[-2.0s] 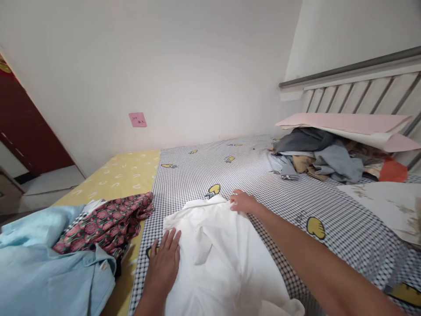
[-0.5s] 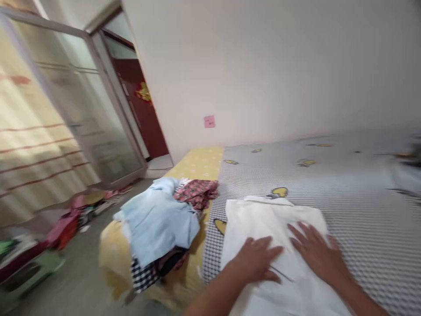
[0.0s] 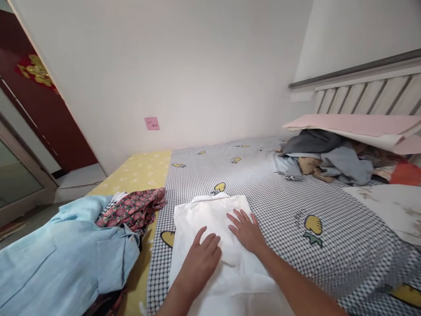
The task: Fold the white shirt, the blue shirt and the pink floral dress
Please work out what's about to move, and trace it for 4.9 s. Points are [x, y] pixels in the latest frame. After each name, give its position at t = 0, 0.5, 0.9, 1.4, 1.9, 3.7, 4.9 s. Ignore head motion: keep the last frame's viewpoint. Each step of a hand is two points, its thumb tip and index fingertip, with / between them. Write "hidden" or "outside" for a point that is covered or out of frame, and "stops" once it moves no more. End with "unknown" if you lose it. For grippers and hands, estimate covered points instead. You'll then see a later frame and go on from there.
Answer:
white shirt: [220, 255] [222, 254] [223, 249] [224, 259] [220, 269] [218, 229] [215, 227]
left hand: [218, 252]/[219, 255] [213, 233]/[208, 245] [219, 227]/[214, 215] [213, 228]/[214, 216] [207, 262]/[205, 242] [188, 207]/[192, 216] [182, 231]/[177, 225]
right hand: [231, 226]/[228, 215] [231, 226]/[228, 215] [231, 227]/[229, 216] [231, 225]/[229, 213] [231, 224]/[228, 213] [241, 197]/[235, 205] [253, 213]/[253, 210]

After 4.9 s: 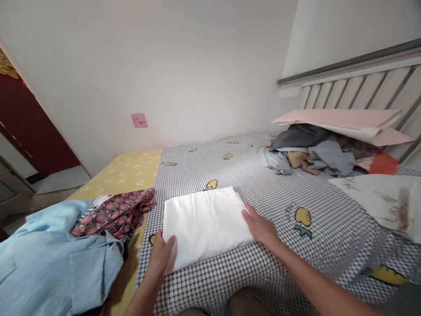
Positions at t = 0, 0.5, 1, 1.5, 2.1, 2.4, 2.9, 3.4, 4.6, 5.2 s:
left hand: [171, 234]/[167, 227] [171, 241]/[168, 230] [175, 240]/[165, 226] [171, 236]/[160, 229] [154, 248]/[153, 241] [157, 239]/[163, 221] [187, 229]/[182, 218] [187, 229]/[182, 216] [188, 230]/[184, 218] [204, 208]/[202, 195]
right hand: [244, 210]/[244, 206] [242, 215]/[245, 208] [221, 206]/[214, 192] [204, 227]/[203, 216] [204, 225]/[203, 215] [203, 226]/[202, 215] [201, 225]/[200, 213] [230, 222]/[231, 210] [217, 202]/[220, 194] [218, 204]/[219, 195]

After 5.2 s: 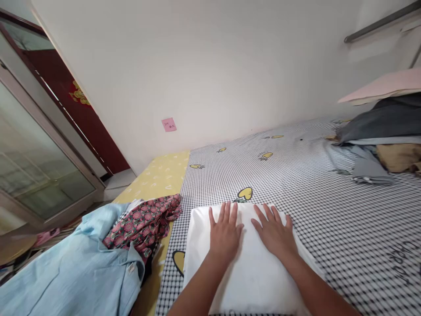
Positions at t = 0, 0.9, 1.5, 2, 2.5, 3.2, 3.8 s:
white shirt: [247, 256] [238, 253] [240, 241] [236, 245] [236, 262] stops
left hand: [235, 224]/[232, 206] [207, 223]/[199, 214] [205, 226]/[199, 211] unknown
right hand: [253, 219]/[256, 206] [259, 225]/[257, 210] [303, 266]/[294, 241] [302, 265]/[294, 241] [331, 267]/[317, 245] outside/[191, 286] [249, 305]/[213, 277]

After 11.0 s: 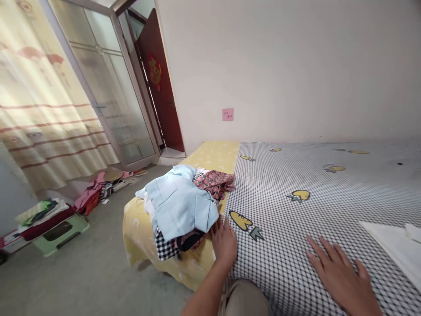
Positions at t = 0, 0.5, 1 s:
left hand: [231, 229]/[230, 218] [209, 236]/[204, 231] [206, 229]/[195, 224]

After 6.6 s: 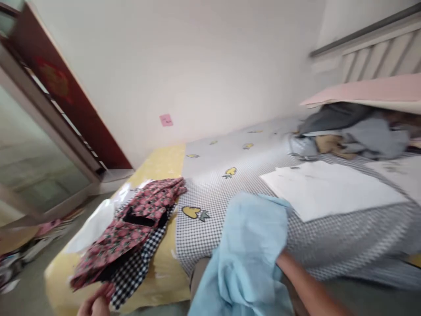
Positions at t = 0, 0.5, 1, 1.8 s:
light blue shirt: hidden [247, 267] [230, 273] [237, 269]
left hand: [104, 286]/[112, 283] [253, 293]/[253, 269] [198, 265]/[207, 270] outside/[224, 287]

